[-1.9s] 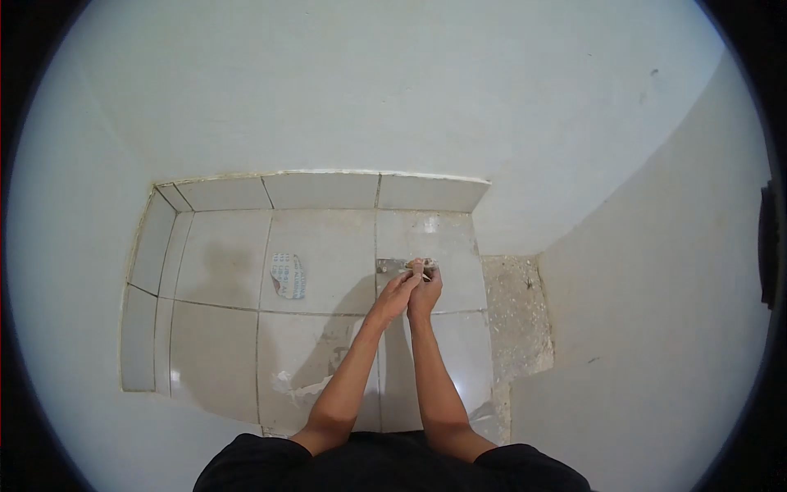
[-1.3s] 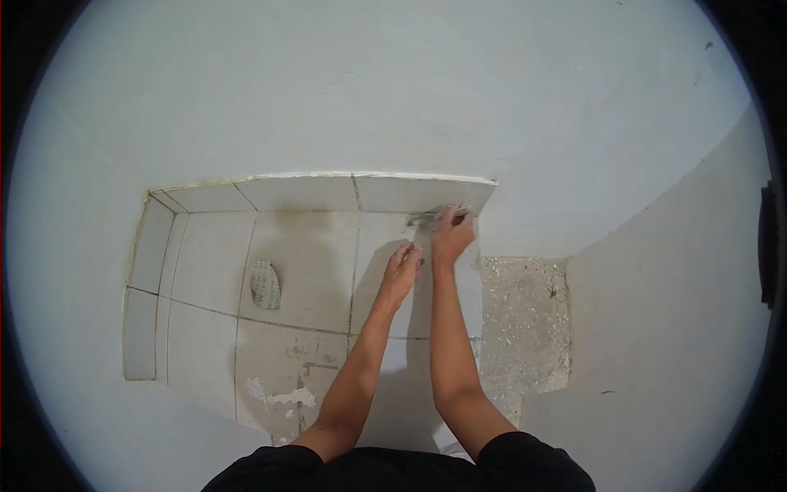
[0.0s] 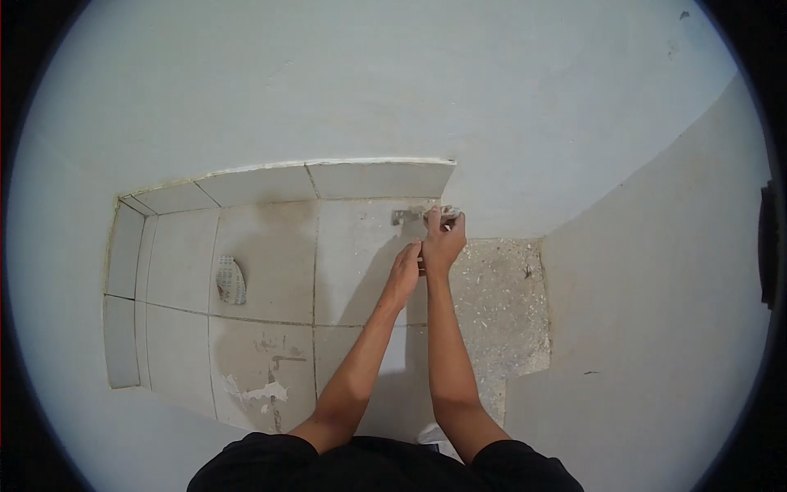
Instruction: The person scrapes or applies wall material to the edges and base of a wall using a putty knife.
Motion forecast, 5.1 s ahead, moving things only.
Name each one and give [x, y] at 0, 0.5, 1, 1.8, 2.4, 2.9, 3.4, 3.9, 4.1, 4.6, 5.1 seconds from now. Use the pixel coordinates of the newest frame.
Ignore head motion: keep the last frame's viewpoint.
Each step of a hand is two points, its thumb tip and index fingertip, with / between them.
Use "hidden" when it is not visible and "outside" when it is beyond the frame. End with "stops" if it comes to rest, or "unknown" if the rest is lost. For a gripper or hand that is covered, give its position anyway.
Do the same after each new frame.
putty knife with wooden handle: [427, 215] [396, 208] [412, 220] [381, 257] [397, 289] [434, 281] [430, 296] [455, 289] [400, 286] [422, 264] [430, 209]
left hand: [415, 243]/[428, 245] [362, 238]/[379, 239] [371, 249]/[394, 258] [369, 282]/[396, 290] [367, 311]/[400, 316] [356, 319]/[393, 325] [361, 319]/[394, 325] [369, 312]/[398, 316] [379, 306]/[408, 313] [388, 284]/[413, 291] [416, 234]/[436, 246]
right hand: [445, 208]/[449, 216] [409, 198]/[417, 202] [420, 212]/[428, 219] [403, 247]/[407, 251] [411, 278]/[420, 282] [420, 276]/[429, 277] [432, 293]/[440, 297] [436, 285]/[451, 288] [417, 278]/[428, 282] [441, 248]/[448, 253] [448, 200]/[455, 207]

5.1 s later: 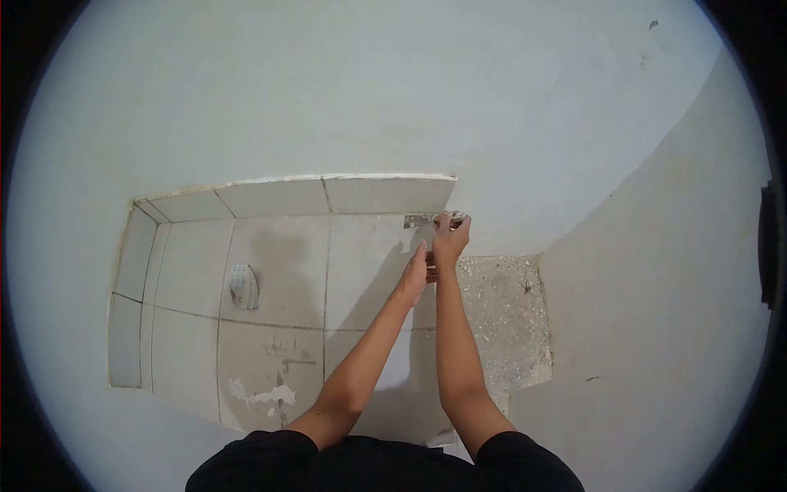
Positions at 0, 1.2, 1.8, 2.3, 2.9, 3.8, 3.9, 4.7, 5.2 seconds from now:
putty knife with wooden handle: [434, 220] [472, 219] [470, 202] [456, 195] [470, 194] [478, 197] [468, 194] [446, 191] [420, 187]
left hand: [422, 242]/[440, 254] [416, 238]/[438, 251] [426, 227]/[447, 239] [416, 225]/[439, 236] [416, 222]/[438, 233] [477, 212]/[469, 206] [485, 213]/[474, 203] [445, 215]/[432, 206] [416, 217]/[407, 208]
right hand: [451, 211]/[457, 218] [483, 226]/[488, 227] [486, 213]/[494, 211] [477, 207]/[484, 206] [478, 204]/[488, 202] [488, 206]/[496, 205] [489, 206]/[497, 206] [458, 199]/[466, 198] [439, 198]/[448, 196]

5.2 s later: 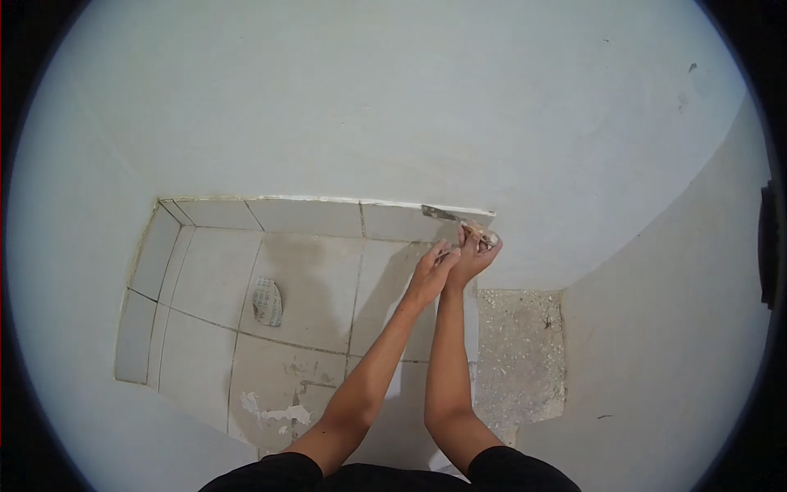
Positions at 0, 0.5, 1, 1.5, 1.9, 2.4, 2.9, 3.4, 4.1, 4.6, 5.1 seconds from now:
putty knife with wooden handle: [460, 221] [460, 227] [445, 227] [440, 224] [427, 218] [425, 219] [397, 220] [449, 229] [408, 223] [347, 214] [309, 209]
left hand: [455, 253]/[445, 241] [433, 254]/[426, 244] [412, 252]/[412, 242] [419, 253]/[421, 245] [411, 250]/[414, 243] [388, 248]/[393, 240] [375, 251]/[381, 244] [418, 254]/[423, 248] [404, 259]/[406, 251] [333, 252]/[342, 245] [279, 244]/[294, 238]
right hand: [478, 234]/[487, 233] [466, 237]/[475, 237] [459, 241]/[468, 240] [459, 235]/[466, 235] [447, 230]/[461, 229] [432, 230]/[449, 227] [421, 233]/[436, 230] [470, 242]/[479, 241] [427, 234]/[438, 232] [370, 225]/[381, 222] [317, 219]/[329, 217]

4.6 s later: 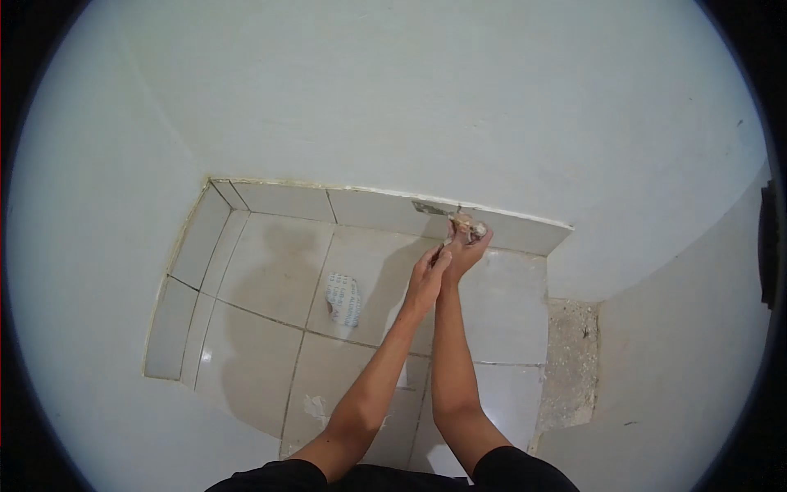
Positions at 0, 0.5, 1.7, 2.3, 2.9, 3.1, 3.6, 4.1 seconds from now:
putty knife with wooden handle: [450, 215] [411, 206] [322, 223] [310, 301] [305, 376] [333, 416] outside outside
left hand: [446, 254]/[446, 247] [384, 241]/[392, 235] [299, 244]/[312, 242] [313, 311]/[324, 314] [303, 386]/[316, 397] [322, 426]/[335, 432] outside outside
right hand: [474, 229]/[484, 227] [422, 218]/[433, 216] [335, 233]/[344, 233] [320, 328]/[326, 328] [310, 392]/[310, 394] [330, 428]/[331, 422] outside outside

